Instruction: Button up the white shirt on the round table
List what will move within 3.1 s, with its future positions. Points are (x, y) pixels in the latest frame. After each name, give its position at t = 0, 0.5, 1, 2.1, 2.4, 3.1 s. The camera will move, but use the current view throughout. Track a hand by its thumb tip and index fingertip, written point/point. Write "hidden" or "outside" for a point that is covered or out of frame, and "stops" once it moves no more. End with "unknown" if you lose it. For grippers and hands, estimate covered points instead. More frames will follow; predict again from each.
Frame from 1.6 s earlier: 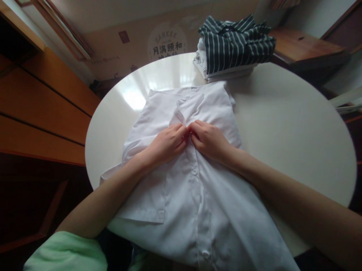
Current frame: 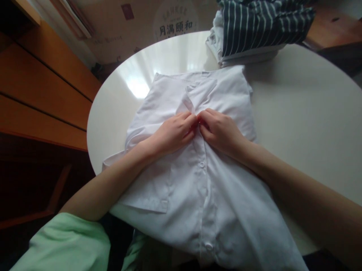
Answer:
white button-up shirt: (199, 167) (198, 167) (197, 169) (195, 171) (196, 175) (189, 167)
left hand: (195, 130)/(195, 129) (195, 131)/(196, 129) (195, 130)/(198, 128) (196, 131)/(196, 132) (197, 136)/(195, 140) (169, 116)/(163, 104)
right hand: (202, 125)/(199, 127) (202, 124)/(199, 126) (215, 116)/(220, 117) (216, 113)/(215, 115) (206, 119)/(202, 120) (218, 109)/(218, 108)

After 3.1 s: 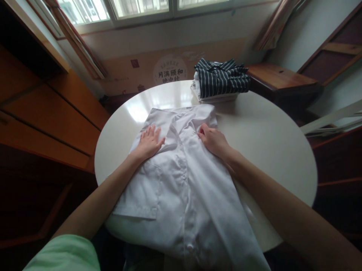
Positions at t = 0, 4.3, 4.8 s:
white button-up shirt: (180, 181) (189, 194) (189, 193)

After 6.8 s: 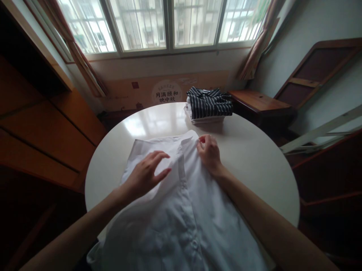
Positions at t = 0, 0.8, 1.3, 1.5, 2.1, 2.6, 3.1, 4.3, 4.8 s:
white button-up shirt: (178, 209) (176, 201) (175, 198) (173, 195) (168, 196) (171, 196) stops
left hand: (167, 169)/(168, 158) (156, 150)/(155, 143) (142, 139)/(143, 141) (133, 132)/(133, 132) (173, 174)/(165, 175) (177, 168)/(171, 164) (174, 167)/(172, 166) (178, 160)/(176, 165) (178, 161)/(177, 162)
right hand: (200, 143)/(199, 140) (184, 158)/(182, 159) (184, 159)/(181, 159) (183, 157)/(181, 157) (177, 176)/(180, 173) (179, 168)/(180, 167) (180, 166)/(181, 165) (178, 164)/(180, 161) (177, 164)/(180, 161)

